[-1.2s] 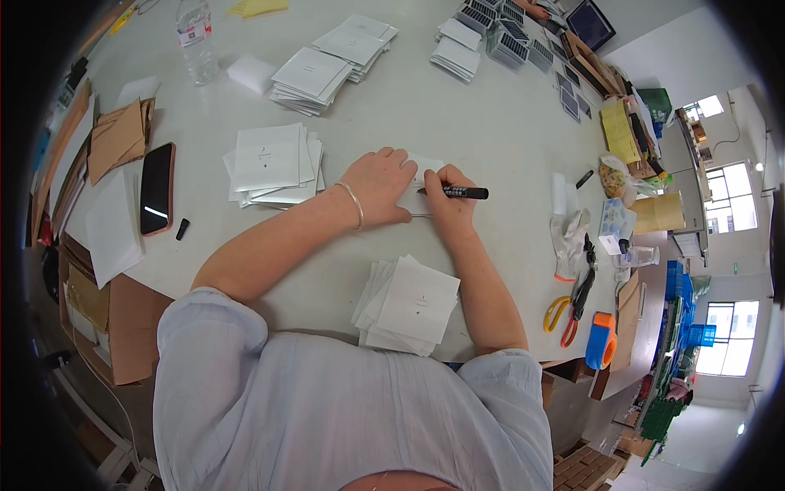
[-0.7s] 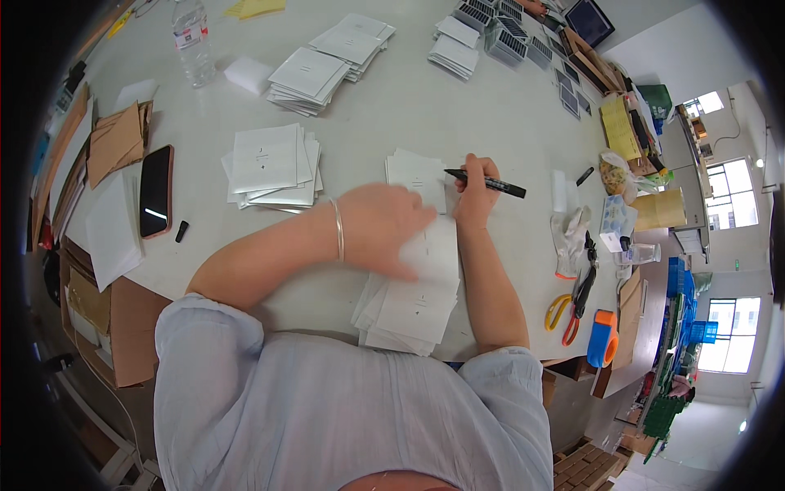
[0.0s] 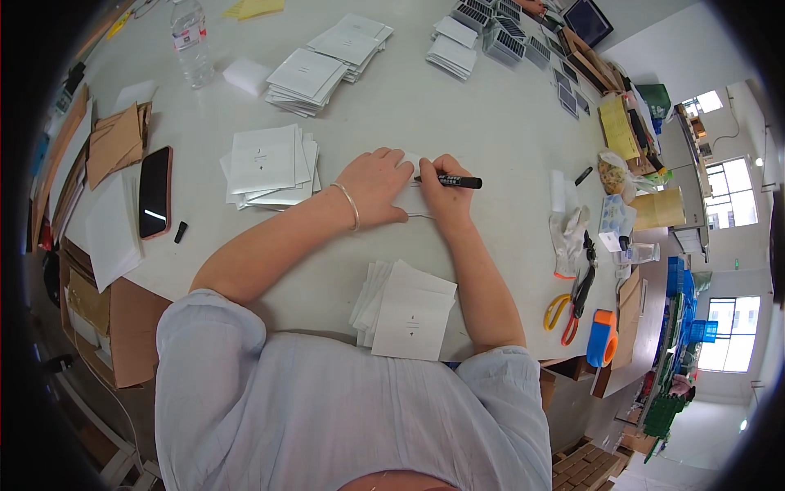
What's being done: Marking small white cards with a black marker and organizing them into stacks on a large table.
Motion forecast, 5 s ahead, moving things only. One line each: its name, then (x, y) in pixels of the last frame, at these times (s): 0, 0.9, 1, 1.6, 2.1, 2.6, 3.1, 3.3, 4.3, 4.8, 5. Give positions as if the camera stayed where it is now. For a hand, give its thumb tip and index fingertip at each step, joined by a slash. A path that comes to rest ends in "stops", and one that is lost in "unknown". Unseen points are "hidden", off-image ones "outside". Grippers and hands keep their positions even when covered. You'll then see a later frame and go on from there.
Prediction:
black marker: (450, 180) (458, 190) (475, 190) (455, 184) (455, 188) (452, 189) (480, 182) (458, 179) (451, 186) (486, 188) (480, 180)
small white card: (415, 185) (415, 185) (415, 186) (420, 314) (420, 314) (420, 314) (420, 314) hidden hidden hidden hidden
small white card: hidden hidden hidden (414, 183) (414, 183) (414, 183) (425, 256) (421, 315) stops
small white card: hidden hidden hidden hidden hidden hidden (414, 181) (414, 181) (414, 181) (419, 186) (426, 270)
left hand: (400, 213)/(401, 175) (400, 212)/(400, 177) (400, 214)/(400, 177) (403, 245)/(395, 213) (399, 212)/(400, 178) (400, 212)/(399, 179) (402, 275)/(404, 229) (403, 303)/(408, 263) (399, 211)/(398, 176) (407, 214)/(401, 180) (404, 286)/(410, 244)
right hand: (424, 163)/(431, 178) (431, 171)/(438, 187) (447, 165)/(452, 184) (424, 164)/(430, 179) (424, 170)/(432, 186) (424, 173)/(431, 186) (462, 157)/(462, 176) (431, 160)/(437, 177) (423, 171)/(430, 185) (466, 160)/(465, 179) (466, 155)/(465, 173)

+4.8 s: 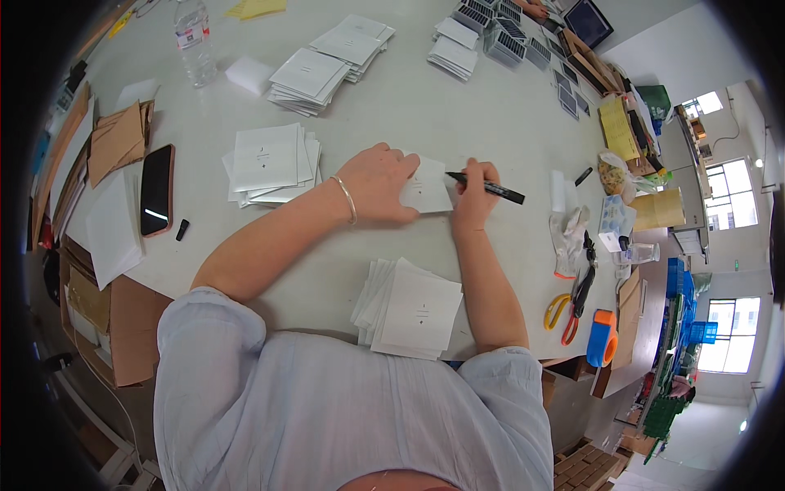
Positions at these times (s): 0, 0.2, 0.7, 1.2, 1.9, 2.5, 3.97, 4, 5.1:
black marker: (487, 187) (481, 179) (451, 178) (458, 182) (450, 184) (467, 175) (451, 180) (451, 180) (488, 180)
small white card: (421, 184) (428, 267) (423, 318) (423, 318) (423, 318) (423, 318) hidden hidden hidden
small white card: hidden (414, 180) (414, 180) (414, 180) (414, 180) (429, 300) (427, 298) (427, 298) hidden
left hand: (408, 213)/(403, 179) (406, 284)/(411, 242) (405, 202)/(407, 165) (404, 206)/(399, 170) (406, 204)/(398, 171) (412, 310)/(411, 264) (401, 203)/(395, 176) (401, 203)/(395, 176) (388, 133)/(367, 95)
right hand: (467, 159)/(466, 178) (467, 154)/(466, 172) (424, 159)/(429, 173) (429, 165)/(437, 181) (422, 169)/(430, 182) (445, 154)/(448, 171) (422, 168)/(431, 181) (422, 167)/(431, 181) (478, 153)/(474, 169)

